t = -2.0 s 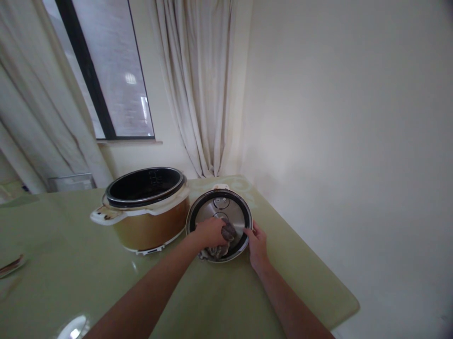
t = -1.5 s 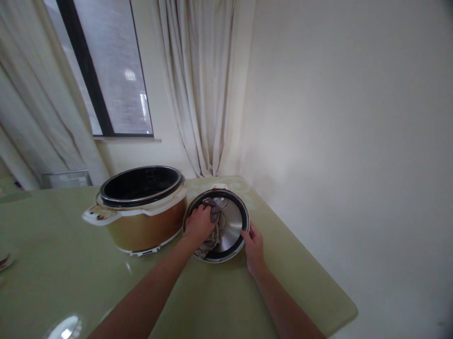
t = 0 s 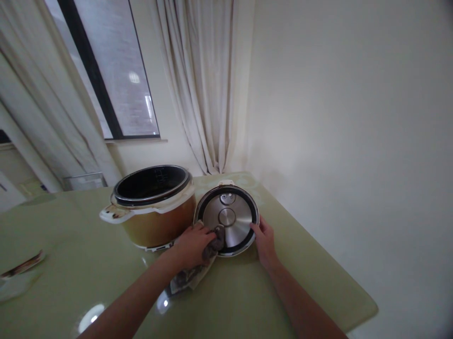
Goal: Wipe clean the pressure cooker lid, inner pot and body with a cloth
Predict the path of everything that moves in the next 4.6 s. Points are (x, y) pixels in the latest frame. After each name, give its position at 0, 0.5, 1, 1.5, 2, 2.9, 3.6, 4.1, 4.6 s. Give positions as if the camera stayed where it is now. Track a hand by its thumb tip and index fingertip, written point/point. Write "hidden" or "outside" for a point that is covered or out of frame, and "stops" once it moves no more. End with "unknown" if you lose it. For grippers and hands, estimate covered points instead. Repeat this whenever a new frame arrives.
round pressure cooker lid: (226, 219) (230, 219) (237, 222) (238, 221) (238, 218) (241, 219) (242, 215) stops
grey patterned cloth: (200, 262) (213, 267) (206, 259) (205, 261) (213, 262) (212, 260) (215, 260) (213, 259) (221, 261)
left hand: (205, 264)/(214, 242) (242, 258)/(236, 246) (221, 266)/(232, 255) (235, 264)/(232, 247) (238, 260)/(241, 252) (245, 260)/(244, 249) (243, 257)/(244, 248) (243, 254)/(239, 247) (244, 256)/(247, 244)
right hand: (251, 223)/(247, 214) (254, 226)/(252, 224) (265, 218)/(266, 213) (266, 224)/(266, 214) (264, 222)/(268, 216) (274, 219)/(278, 216) (269, 218)/(279, 218) (269, 218)/(264, 222) unknown

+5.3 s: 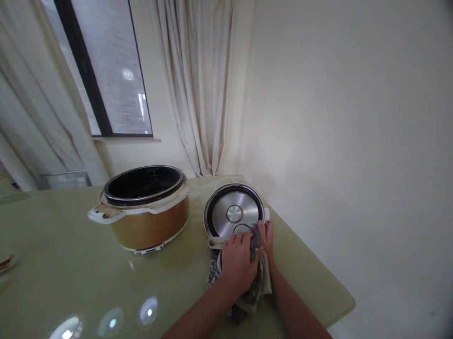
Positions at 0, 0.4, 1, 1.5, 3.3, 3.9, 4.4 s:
round pressure cooker lid: (235, 216) (234, 216) (234, 215) (234, 216) (234, 219) (231, 221) (226, 221)
grey patterned cloth: (245, 277) (224, 279) (248, 286) (212, 273) (189, 280) (230, 221) (217, 231)
left hand: (257, 247)/(253, 237) (244, 256)/(242, 245) (261, 257)/(252, 243) (229, 259)/(229, 241) (204, 236)/(206, 236) (222, 231)/(209, 220) (214, 235)/(200, 225)
right hand: (260, 221)/(259, 221) (263, 220)/(263, 222) (264, 219)/(262, 216) (264, 220)/(261, 217) (175, 331)/(190, 257) (229, 229)/(227, 212) (201, 228)/(203, 222)

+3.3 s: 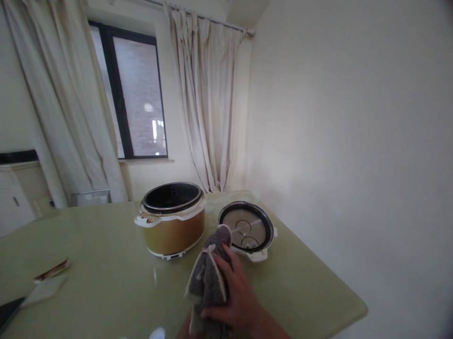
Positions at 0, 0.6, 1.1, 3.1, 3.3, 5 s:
round pressure cooker lid: (246, 228) (243, 230) (238, 231) (240, 237) stops
grey patterned cloth: (210, 281) (242, 232) (231, 240) (249, 226) (252, 228) (235, 221)
left hand: (220, 243)/(222, 244) (235, 240)/(223, 231) (228, 244)/(214, 236) (230, 248)/(210, 237) stops
right hand: (204, 320)/(211, 258) (241, 239)/(239, 223) (217, 237)/(218, 232) (257, 230)/(245, 218) (260, 236)/(250, 222) (239, 225)/(230, 220)

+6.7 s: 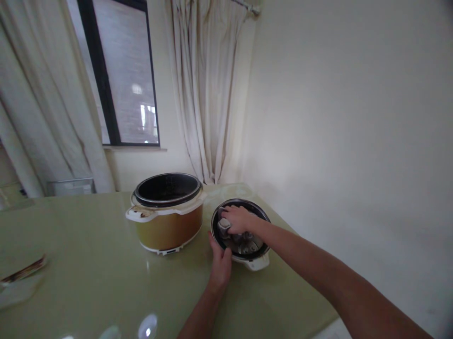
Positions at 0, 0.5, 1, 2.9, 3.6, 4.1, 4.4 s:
round pressure cooker lid: (241, 231) (243, 232) (241, 231) (241, 230) (247, 232) (249, 233) (251, 233)
grey patterned cloth: (233, 232) (248, 236) (236, 221) (251, 263) (236, 250) (248, 261) (229, 230)
left hand: (228, 246)/(209, 232) (228, 245)/(211, 230) (227, 245)/(209, 230) (226, 239)/(211, 229) (211, 235)/(219, 228) unknown
right hand: (229, 233)/(222, 218) (254, 245)/(241, 234) (236, 223)/(227, 211) (236, 259)/(229, 245) (221, 239)/(219, 224) (237, 262)/(226, 240) (222, 217)/(225, 207)

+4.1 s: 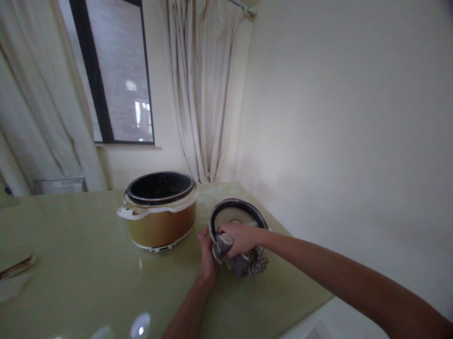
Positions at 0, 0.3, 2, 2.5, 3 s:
grey patterned cloth: (239, 256) (222, 227) (232, 197) (271, 244) (268, 216)
right hand: (228, 258)/(218, 237) (215, 215)/(218, 205) (223, 216)/(220, 219) (254, 244)/(252, 236) (257, 223)/(252, 220)

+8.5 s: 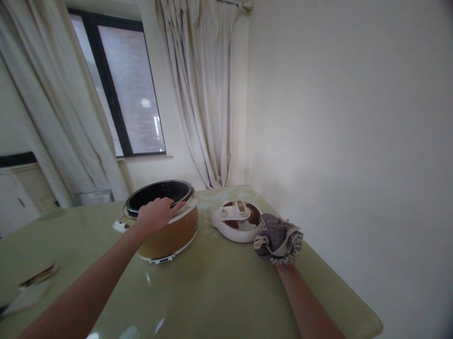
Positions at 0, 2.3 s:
black inner pot: (159, 198) (208, 253)
left hand: (182, 201)/(171, 210) (217, 283)/(202, 289)

